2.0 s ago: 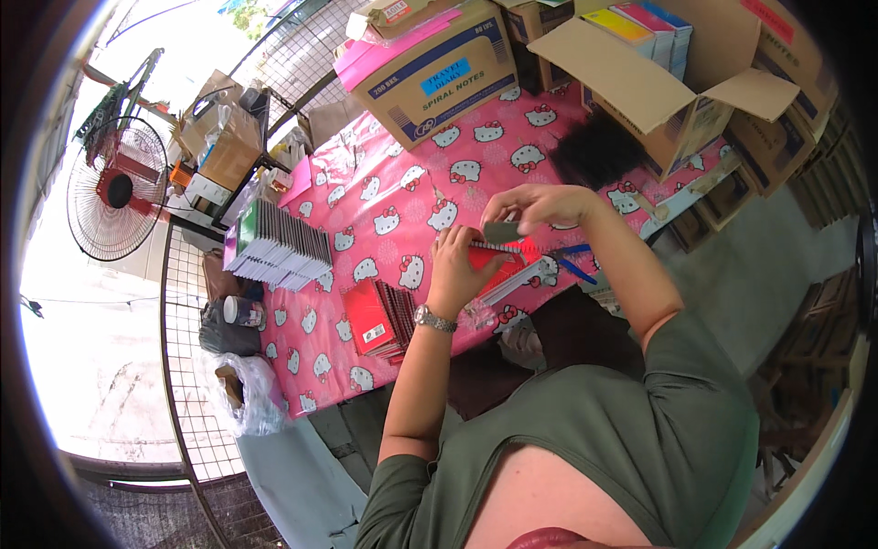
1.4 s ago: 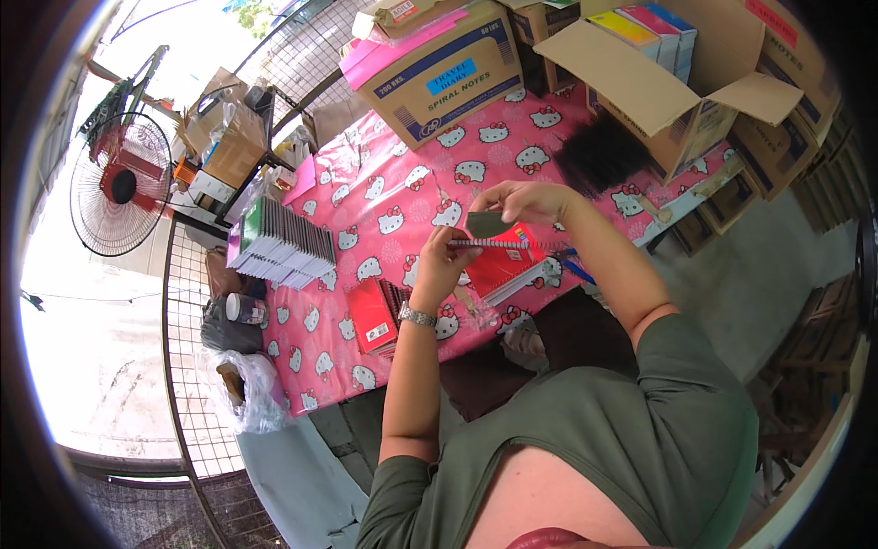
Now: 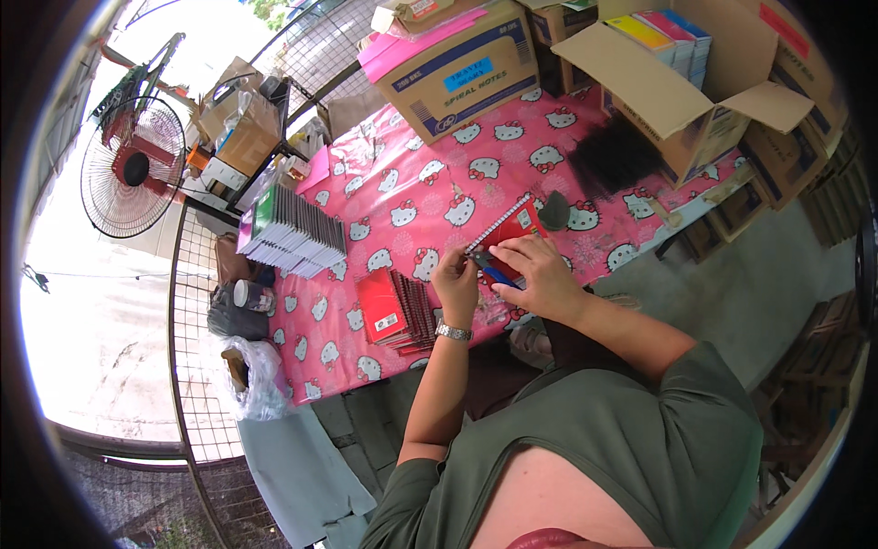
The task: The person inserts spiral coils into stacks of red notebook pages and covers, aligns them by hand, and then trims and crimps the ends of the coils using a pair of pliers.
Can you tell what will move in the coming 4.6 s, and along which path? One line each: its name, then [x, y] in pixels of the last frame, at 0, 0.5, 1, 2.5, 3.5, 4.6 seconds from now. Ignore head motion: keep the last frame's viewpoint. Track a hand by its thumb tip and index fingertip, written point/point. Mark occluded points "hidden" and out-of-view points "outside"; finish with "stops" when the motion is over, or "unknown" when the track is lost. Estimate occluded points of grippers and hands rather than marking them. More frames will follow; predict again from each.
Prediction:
blue-handled pliers: [494, 268] [500, 281] [559, 232] [608, 250] stops
dark green rubber pad: [553, 211] [553, 211] [553, 211] [553, 211] [531, 192] [525, 224]
red notebook: [512, 231] [512, 234] [400, 257] [379, 304] stops
black spiral coil: hidden hidden hidden [550, 235] [538, 245] [521, 252]
left hand: [470, 255]/[470, 244] [477, 259]/[475, 248] [388, 288]/[380, 281] [509, 248]/[504, 235] [513, 258]/[502, 243] [510, 258]/[491, 239]
right hand: [504, 286]/[499, 249] [508, 290]/[504, 257] [553, 246]/[550, 227] [540, 241]/[528, 230] [539, 211]/[525, 197] [530, 238]/[506, 232]

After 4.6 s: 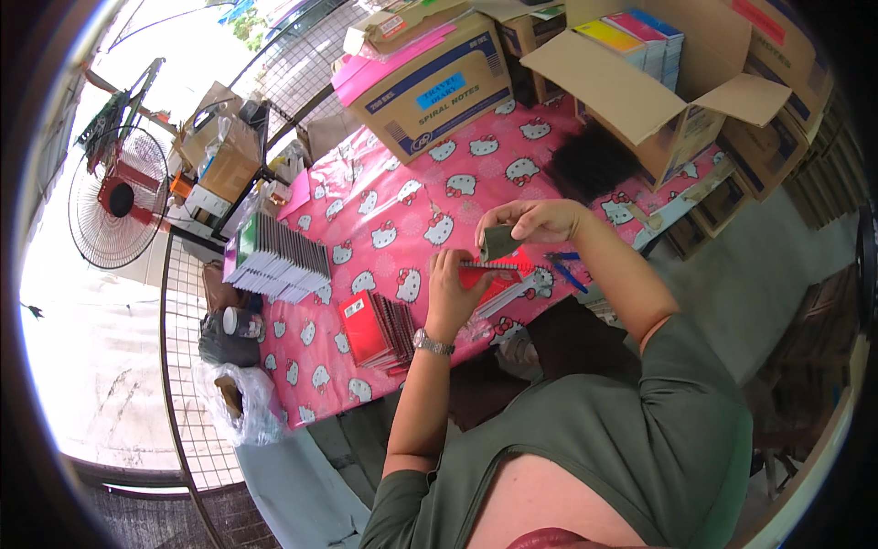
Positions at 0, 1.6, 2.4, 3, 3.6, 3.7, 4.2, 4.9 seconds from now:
blue-handled pliers: [564, 268] [533, 274] [549, 272] [566, 277] stops
dark green rubber pad: [499, 240] [525, 227] [525, 227] [525, 227] [525, 227] [525, 227] [518, 219] [510, 211]
red notebook: [494, 272] [490, 256] [369, 323] stops
black spiral coil: [499, 266] [475, 237] hidden hidden hidden hidden hidden hidden
black spiral coil: hidden hidden hidden hidden [528, 240] [532, 241] [530, 246] [510, 260]
left hand: [489, 273]/[469, 255] [454, 263]/[452, 258] [348, 282]/[347, 281] [509, 290]/[509, 274] [491, 257]/[483, 247] [493, 256]/[483, 247] [503, 253]/[497, 239] [488, 268]/[479, 252]
right hand: [506, 253]/[483, 248] [544, 276]/[548, 244] [561, 267]/[557, 246] [557, 181]/[559, 175] [529, 245]/[512, 235] [530, 239]/[515, 230] [522, 248]/[507, 223] [513, 229]/[499, 214]

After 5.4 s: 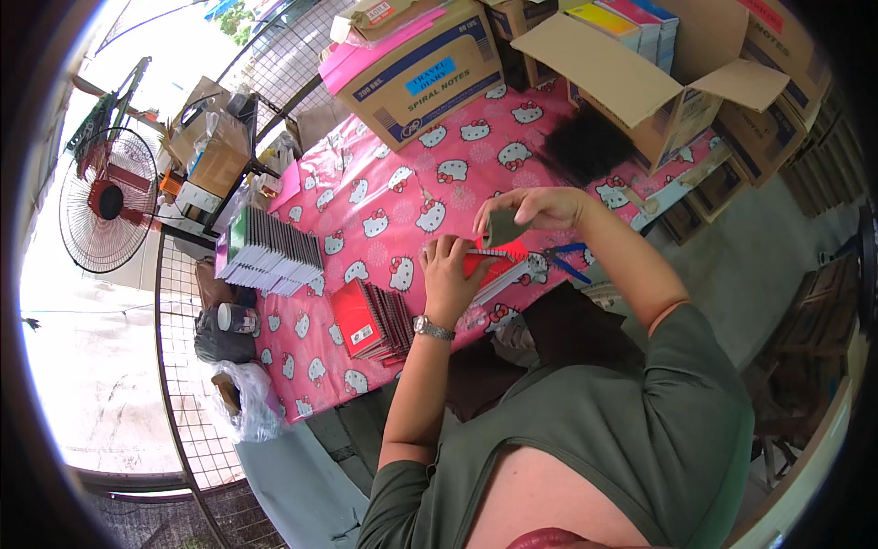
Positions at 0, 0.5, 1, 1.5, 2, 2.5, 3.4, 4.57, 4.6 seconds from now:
blue-handled pliers: [562, 259] [562, 259] [562, 259] [562, 259] [564, 264] [472, 278] [552, 264] stops
dark green rubber pad: [503, 226] [483, 229] [469, 223] [465, 219] [557, 209] [557, 209] [557, 209] hidden hidden
red notebook: [487, 264] [484, 257] [482, 249] [481, 247] [485, 242] [484, 236] [346, 306] [352, 317] [352, 317]
black spiral coil: [505, 254] [490, 247] [493, 238] [478, 234] [472, 220] [476, 226] hidden hidden hidden
left hand: [490, 260]/[473, 243] [485, 256]/[464, 238] [460, 251]/[451, 239] [456, 245]/[447, 239] [452, 244]/[449, 236] [460, 259]/[452, 241] [386, 299]/[374, 292] [488, 240]/[479, 231] [488, 240]/[480, 230]
right hand: [510, 242]/[483, 236] [495, 235]/[477, 230] [478, 227]/[459, 228] [476, 226]/[467, 217] [561, 265]/[566, 238] [479, 282]/[477, 259] [548, 175]/[551, 167] [512, 229]/[501, 222] [512, 231]/[501, 222]

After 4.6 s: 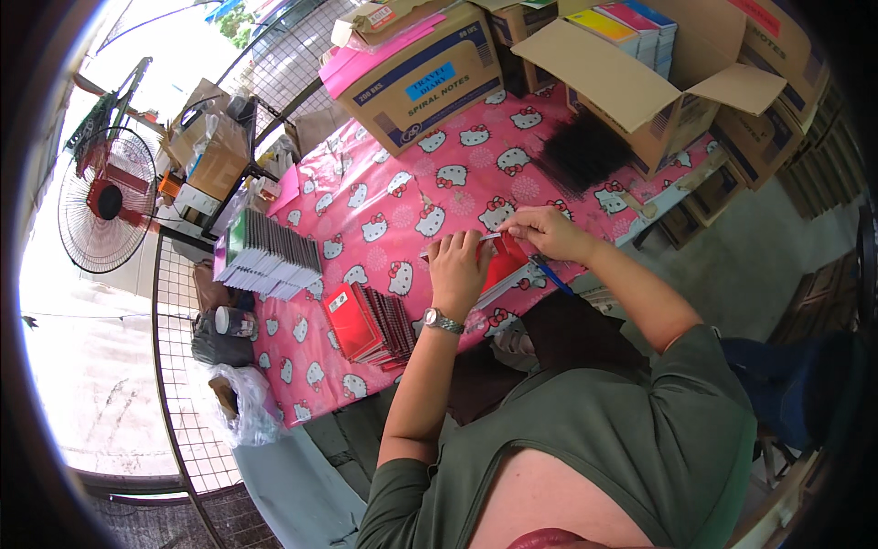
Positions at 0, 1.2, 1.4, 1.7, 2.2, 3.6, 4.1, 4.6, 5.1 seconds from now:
blue-handled pliers: [551, 273] [551, 273] [551, 273] [551, 273] [551, 273] [551, 273] [551, 273] [551, 262] [466, 282]
dark green rubber pad: hidden [525, 205] [505, 233] [497, 237] [475, 234] [506, 199] stops
red notebook: [494, 253] [483, 263] [485, 263] [485, 263] [479, 260] [485, 258] [473, 264] [482, 245] [481, 236]
black spiral coil: [520, 229] [507, 255] [502, 255] [502, 253] [484, 248] [458, 249] [451, 258] [467, 224] [466, 228]
left hand: [487, 245]/[478, 235] [489, 259]/[477, 247] [493, 264]/[479, 251] [495, 264]/[477, 249] [474, 260]/[459, 243] [459, 257]/[448, 252] [457, 255]/[443, 249] stops
right hand: [510, 236]/[499, 227] [539, 232]/[520, 217] [515, 248]/[499, 237] [506, 245]/[488, 244] [484, 236]/[468, 237] [473, 246]/[470, 235] [469, 254]/[464, 237] [552, 266]/[554, 242] [481, 292]/[473, 257]

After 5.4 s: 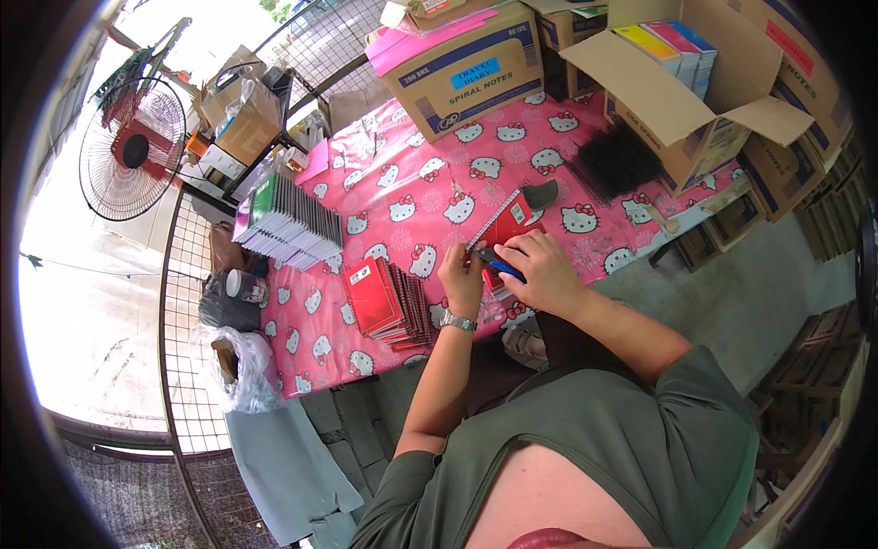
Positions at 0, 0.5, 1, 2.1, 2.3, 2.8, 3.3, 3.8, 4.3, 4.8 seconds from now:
blue-handled pliers: [498, 264] [510, 273] [591, 248] [632, 237] stops
red notebook: [506, 228] [511, 231] [371, 302] [376, 293] stops
red notebook: hidden hidden [514, 257] [499, 249] [498, 250] [484, 238] [506, 254] [506, 256] [514, 256] [515, 251]
black spiral coil: hidden hidden hidden hidden hidden hidden hidden hidden [566, 217] [538, 233]
left hand: [474, 250]/[470, 242] [476, 251]/[471, 243] [361, 256]/[358, 250] [503, 229]/[504, 235] [502, 225]/[505, 231] [475, 220]/[478, 217] [518, 281]/[501, 253] [514, 279]/[521, 268] [498, 250]/[503, 235] [508, 242]/[504, 233]
right hand: [506, 280]/[500, 247] [504, 276]/[497, 263] [591, 258]/[595, 232] [539, 258]/[524, 220] [540, 263]/[526, 220] [531, 256]/[540, 207] [518, 247]/[523, 220] [576, 186]/[579, 178] [560, 216]/[549, 204] [533, 234]/[519, 225]

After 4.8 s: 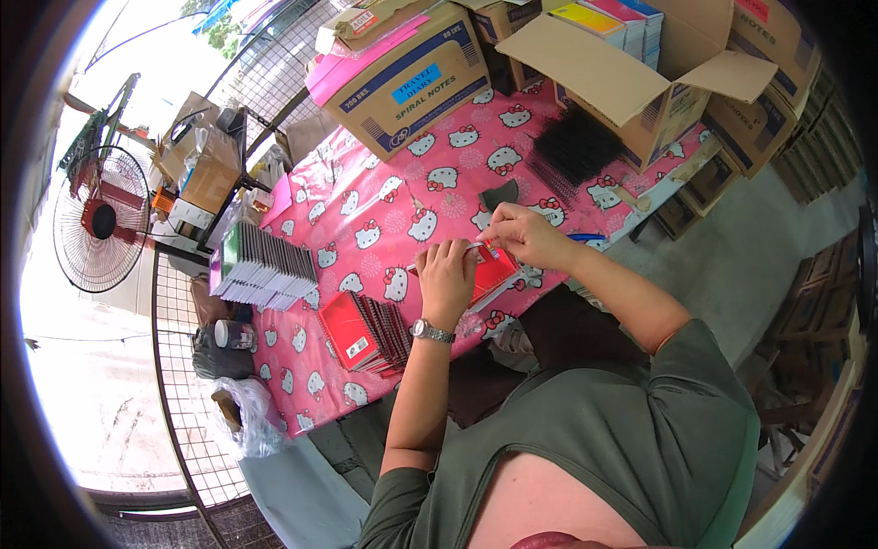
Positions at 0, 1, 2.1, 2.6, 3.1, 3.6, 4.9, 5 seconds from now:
blue-handled pliers: [586, 239] [586, 239] [586, 239] [586, 239] [586, 239] [586, 239] [554, 253] [528, 252]
dark green rubber pad: [499, 195] [486, 200] [483, 237] [470, 223] [517, 200] hidden [521, 210] [521, 210]
red notebook: [483, 261] [476, 271] [485, 263] [480, 260] [478, 246] [475, 257] [467, 243] [468, 242]
black spiral coil: [501, 240] [500, 265] [492, 251] [491, 244] [474, 229] [450, 252] [454, 233] [454, 230]
left hand: [472, 254]/[467, 245] [473, 268]/[467, 257] [482, 262]/[464, 245] [460, 257]/[452, 244] [455, 250]/[450, 244] [449, 263]/[444, 257] [443, 258]/[436, 258] [443, 261]/[437, 259]
right hand: [496, 242]/[480, 236] [486, 214]/[491, 190] [499, 244]/[474, 235] [484, 224]/[461, 227] [508, 204]/[507, 190] [468, 243]/[471, 233] [557, 255]/[558, 232] [532, 258]/[533, 233]

